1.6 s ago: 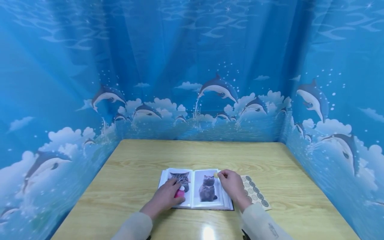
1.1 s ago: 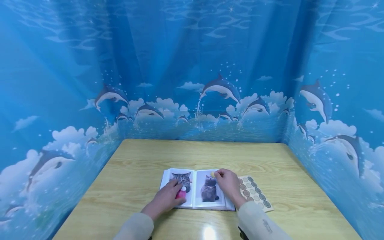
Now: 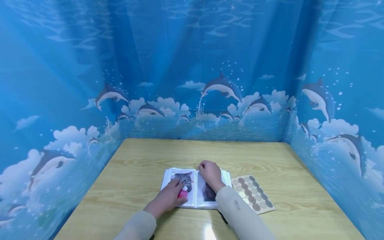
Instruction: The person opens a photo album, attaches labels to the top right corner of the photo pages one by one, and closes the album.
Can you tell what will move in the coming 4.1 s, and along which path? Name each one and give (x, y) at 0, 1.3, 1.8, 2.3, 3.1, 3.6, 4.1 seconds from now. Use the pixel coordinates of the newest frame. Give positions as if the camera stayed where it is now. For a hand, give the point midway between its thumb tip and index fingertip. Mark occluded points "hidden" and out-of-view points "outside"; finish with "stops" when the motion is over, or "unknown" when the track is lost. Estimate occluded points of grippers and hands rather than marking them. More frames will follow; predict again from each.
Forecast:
round gold sticker: (199, 167) (191, 170) (189, 172) hidden hidden hidden hidden
right hand: (198, 167) (192, 170) (189, 172) (188, 174) (186, 178) stops

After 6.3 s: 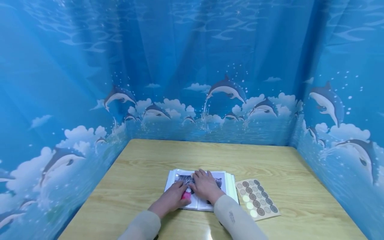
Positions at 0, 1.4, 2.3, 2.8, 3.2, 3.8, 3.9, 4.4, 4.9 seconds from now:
left hand: (188, 194) (188, 193) (188, 194) (188, 194) (188, 194) (187, 195) (187, 195) (189, 187) (190, 185)
right hand: (190, 180) (187, 181) (189, 180) (189, 180) (190, 180) (195, 180) (197, 180) (207, 181) (220, 178)

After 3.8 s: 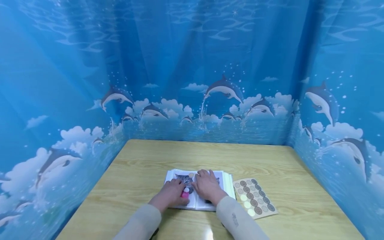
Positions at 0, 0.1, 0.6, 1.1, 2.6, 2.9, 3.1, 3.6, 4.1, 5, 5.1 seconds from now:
sheet of round stickers: (254, 198) (254, 198) (254, 198) (254, 198) (254, 198) (254, 198) (254, 198) (254, 198) (254, 198) (256, 189) (254, 188)
left hand: (185, 195) (185, 195) (187, 187) (188, 185) (232, 186) (236, 191) (236, 196) (238, 197) (238, 197) (244, 186) (243, 183)
right hand: (193, 179) (195, 180) (205, 180) (218, 178) (262, 185) (264, 186) (264, 188) (263, 190) (262, 188) (256, 185) (256, 184)

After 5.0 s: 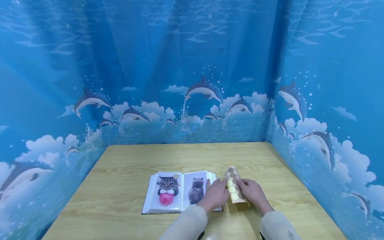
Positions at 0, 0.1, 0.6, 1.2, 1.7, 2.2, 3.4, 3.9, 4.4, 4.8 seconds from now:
sheet of round stickers: (236, 185) (235, 185) (232, 183) (231, 186) (232, 187) (232, 187) (227, 178) stops
left hand: (227, 183) (226, 181) (222, 177) (220, 175) (221, 178) (222, 182) stops
right hand: (238, 181) (238, 180) (236, 178) (234, 179) (234, 178) (236, 177) (227, 181) stops

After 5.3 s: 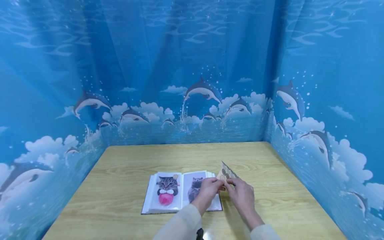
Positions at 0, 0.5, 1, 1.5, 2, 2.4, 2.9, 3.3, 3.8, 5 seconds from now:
sheet of round stickers: (228, 175) (227, 175) (228, 175) (228, 176) (229, 177) (230, 178) (234, 182) (232, 185) (238, 186) (238, 186)
round gold sticker: hidden hidden hidden (227, 183) (229, 182) (233, 182) (239, 180) (236, 180) (231, 179) (218, 178)
left hand: (224, 183) (226, 184) (226, 183) (225, 184) (224, 182) (224, 182) (226, 187) (222, 185) (212, 183) (193, 195)
right hand: (226, 183) (227, 183) (226, 184) (228, 183) (232, 183) (238, 182) (242, 180) (240, 180) (233, 180) (218, 179)

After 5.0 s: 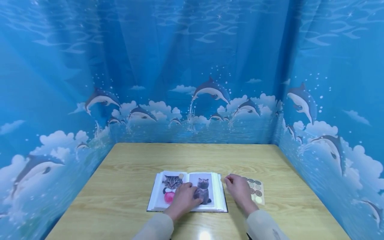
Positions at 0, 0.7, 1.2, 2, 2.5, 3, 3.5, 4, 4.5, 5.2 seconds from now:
round gold sticker: (224, 179) (215, 178) (213, 173) (209, 172) (208, 174) hidden hidden hidden hidden hidden
right hand: (224, 181) (215, 178) (214, 174) (210, 172) (208, 175) (206, 178) (206, 180) stops

